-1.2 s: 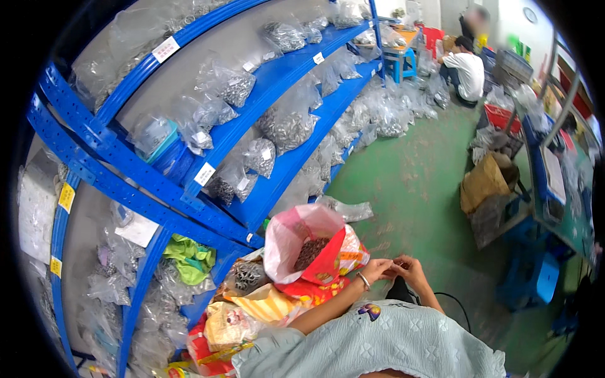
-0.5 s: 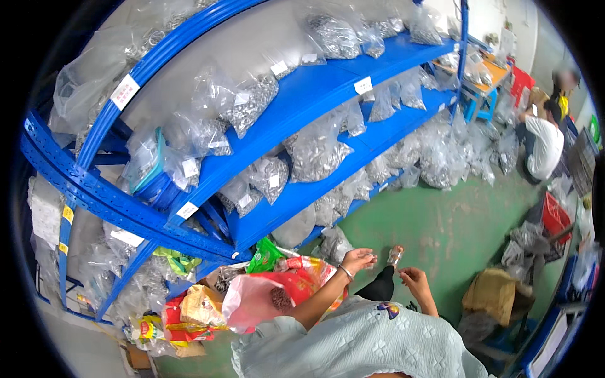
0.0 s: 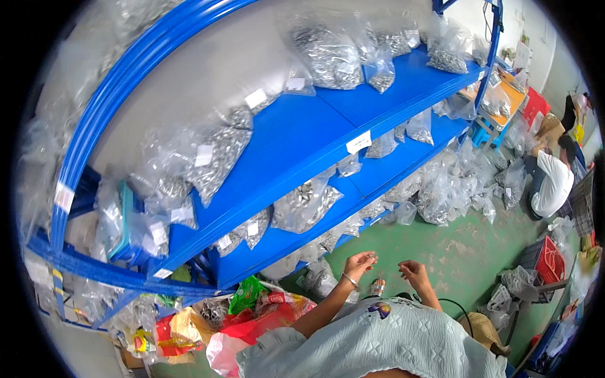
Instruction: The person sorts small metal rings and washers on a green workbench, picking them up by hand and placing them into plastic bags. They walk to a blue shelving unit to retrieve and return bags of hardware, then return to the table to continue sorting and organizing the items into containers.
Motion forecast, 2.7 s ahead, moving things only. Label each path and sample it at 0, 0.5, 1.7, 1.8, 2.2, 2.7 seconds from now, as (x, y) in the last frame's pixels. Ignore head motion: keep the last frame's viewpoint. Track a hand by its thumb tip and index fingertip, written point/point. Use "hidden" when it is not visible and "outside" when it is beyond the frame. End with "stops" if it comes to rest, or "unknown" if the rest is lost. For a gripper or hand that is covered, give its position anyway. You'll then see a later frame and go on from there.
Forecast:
small clear plastic bag of metal parts with white label: (153, 233) (153, 233) (153, 233) (153, 233) (154, 233) (161, 221)
left hand: (372, 259)/(373, 253) (351, 225)/(360, 227) (349, 220)/(351, 218) (274, 220)/(280, 220) (145, 211)/(144, 216) (173, 196)/(174, 194)
right hand: (402, 266)/(400, 266) (393, 237)/(390, 237) (382, 212)/(378, 212) (385, 212)/(381, 212) (398, 227)/(395, 229) (408, 248)/(405, 247)

